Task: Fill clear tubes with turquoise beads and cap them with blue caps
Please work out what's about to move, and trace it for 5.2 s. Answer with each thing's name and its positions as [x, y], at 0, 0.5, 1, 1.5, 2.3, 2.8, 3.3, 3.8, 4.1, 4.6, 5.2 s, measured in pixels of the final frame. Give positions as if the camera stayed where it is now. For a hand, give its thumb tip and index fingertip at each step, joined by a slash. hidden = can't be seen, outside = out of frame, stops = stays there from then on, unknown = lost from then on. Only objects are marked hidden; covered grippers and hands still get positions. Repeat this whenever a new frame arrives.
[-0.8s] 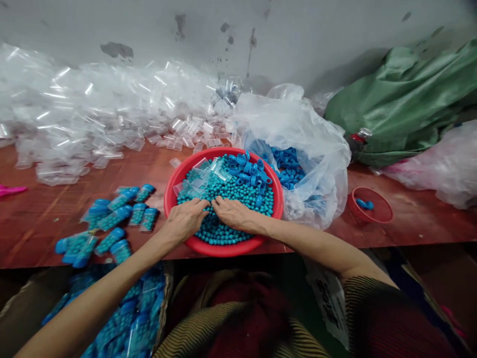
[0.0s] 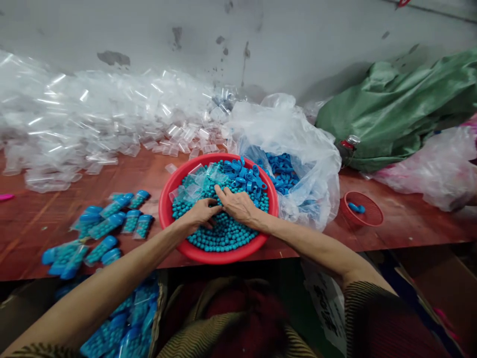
clear plastic tube: [215, 208] [215, 216] [230, 210] [224, 211] [226, 213] [221, 215] [223, 213] [221, 210] [220, 211] [171, 206] [131, 219]
blue cap: hidden hidden [263, 187] [244, 193] [229, 205] [224, 208] [224, 206] [222, 204] [220, 206] [174, 200] [136, 210]
left hand: [226, 209]/[223, 203] [221, 210]/[216, 211] [240, 207]/[233, 207] [229, 209]/[227, 207] [232, 212]/[230, 206] [227, 209]/[227, 200] [230, 211]/[227, 201] [230, 209]/[229, 197] [228, 210]/[228, 204] [179, 206]/[178, 194] [188, 195]/[197, 191]
right hand: [223, 201]/[215, 188] [235, 198]/[231, 192] [262, 189]/[257, 189] [244, 200]/[245, 192] [234, 207]/[230, 209] [229, 211]/[226, 216] [235, 204]/[230, 192] [215, 232]/[221, 194] [213, 233]/[217, 197] [223, 218]/[222, 194] [226, 220]/[218, 212]

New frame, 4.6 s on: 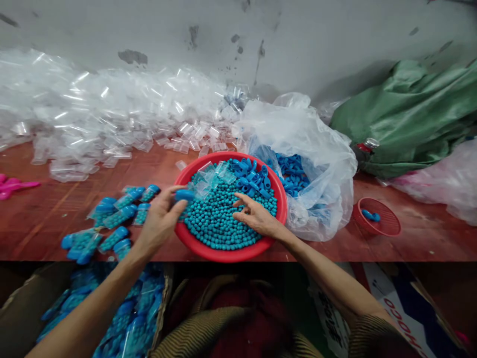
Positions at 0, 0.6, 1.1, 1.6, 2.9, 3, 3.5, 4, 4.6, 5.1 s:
clear plastic tube: [181, 201] [143, 211] stops
blue cap: [184, 195] [148, 203] stops
clear plastic tube: hidden hidden [218, 185] [243, 207] [238, 205] [239, 203] [234, 206] [232, 209] [228, 207] [228, 208]
blue cap: hidden hidden hidden hidden [255, 190] [255, 191] [243, 196] [233, 200] [230, 200] [227, 203]
left hand: [189, 201]/[188, 190] [198, 191]/[207, 188] [219, 193]/[221, 187] [250, 212]/[247, 212] [249, 203]/[243, 205] [248, 202]/[241, 203] [242, 203]/[239, 200] [240, 203]/[237, 195] [237, 205]/[234, 197] [240, 207]/[236, 199]
right hand: [231, 216]/[231, 193] [234, 218]/[227, 210] [253, 185]/[253, 186] [257, 186]/[252, 182] [253, 194]/[251, 189] [253, 193]/[249, 192] [247, 201]/[237, 197] [244, 205]/[235, 203] [239, 196]/[239, 181] [223, 229]/[225, 192]

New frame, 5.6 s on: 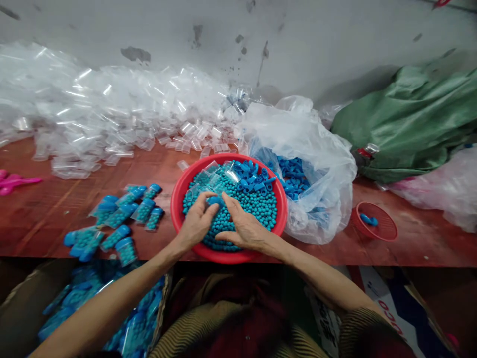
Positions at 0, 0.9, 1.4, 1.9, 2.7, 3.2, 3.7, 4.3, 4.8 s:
clear plastic tube: [214, 207] [165, 203] stops
clear plastic tube: hidden [227, 211] [242, 207] [232, 212] [242, 207] [235, 210] [233, 215] stops
blue cap: hidden hidden hidden hidden [255, 192] [239, 199] [235, 208] stops
left hand: [217, 205]/[217, 198] [225, 217]/[231, 206] [248, 213]/[243, 209] [237, 210]/[233, 203] [245, 204]/[242, 202] [244, 209]/[240, 200] [241, 214]/[240, 201] [237, 215]/[240, 207] [240, 215]/[239, 202]
right hand: [218, 233]/[220, 192] [229, 214]/[227, 217] [248, 189]/[247, 191] [242, 196]/[241, 197] [252, 195]/[250, 188] [245, 203]/[237, 200] [243, 212]/[237, 213] [242, 219]/[237, 223] [245, 203]/[244, 188]

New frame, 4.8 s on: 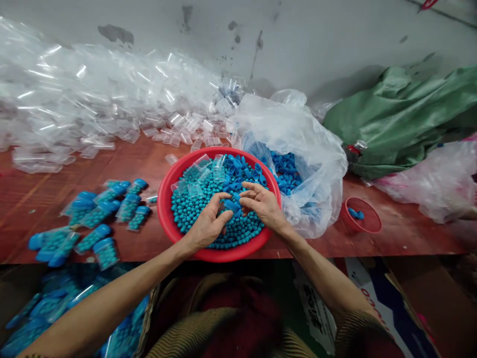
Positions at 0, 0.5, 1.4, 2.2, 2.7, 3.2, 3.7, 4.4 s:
clear plastic tube: [227, 212] [224, 210] [128, 203] [131, 210] stops
blue cap: [229, 205] [226, 203] [134, 196] [139, 202] stops
left hand: [234, 211]/[233, 198] [233, 209]/[232, 199] [138, 199]/[136, 187] [194, 197]/[209, 192] unknown
right hand: [239, 199]/[237, 183] [217, 230]/[224, 194] [231, 213]/[225, 203] [239, 207]/[240, 211] [236, 203]/[236, 203] [239, 203]/[235, 206] [241, 197]/[242, 200] [241, 198]/[236, 197]

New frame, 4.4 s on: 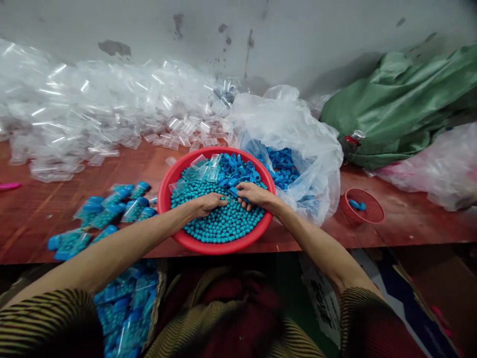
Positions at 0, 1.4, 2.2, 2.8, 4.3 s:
clear plastic tube: [224, 203] [221, 201] [218, 203] [220, 200] [130, 200]
blue cap: [234, 191] [229, 185] [221, 195] [221, 192] [136, 189]
left hand: [235, 205]/[230, 204] [226, 193]/[225, 189] [227, 200]/[227, 191] [228, 198]/[227, 187] [149, 205]/[149, 191]
right hand: [238, 195]/[233, 194] [235, 188]/[230, 183] [228, 199]/[224, 205] [230, 190]/[229, 178] [218, 213]/[213, 195]

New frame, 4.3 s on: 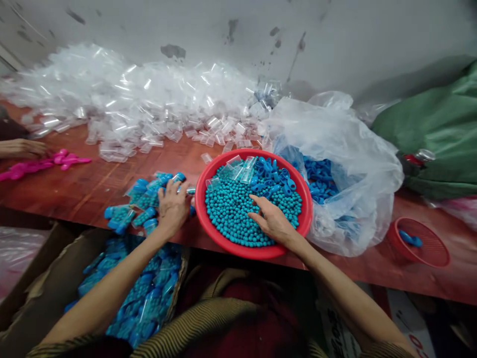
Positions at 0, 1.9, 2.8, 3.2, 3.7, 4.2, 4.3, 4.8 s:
clear plastic tube: [173, 187] [162, 197] stops
blue cap: [179, 178] [168, 191] stops
clear plastic tube: hidden [255, 204] [266, 204] [263, 203] stops
blue cap: hidden hidden [280, 189] [276, 190] [267, 195] [267, 194] [265, 197] [265, 198]
left hand: [186, 195]/[187, 182] [265, 204]/[261, 200] [271, 206]/[268, 203] [268, 198]/[263, 196] [271, 202]/[263, 196] [269, 203]/[266, 196] [269, 203]/[266, 195] [268, 206]/[266, 192]
right hand: [249, 215]/[246, 196] [268, 187]/[266, 186] [278, 191]/[272, 186] [277, 192]/[272, 188] [272, 198]/[265, 192] [272, 200]/[265, 193] [272, 201]/[265, 196] [271, 202]/[264, 200]

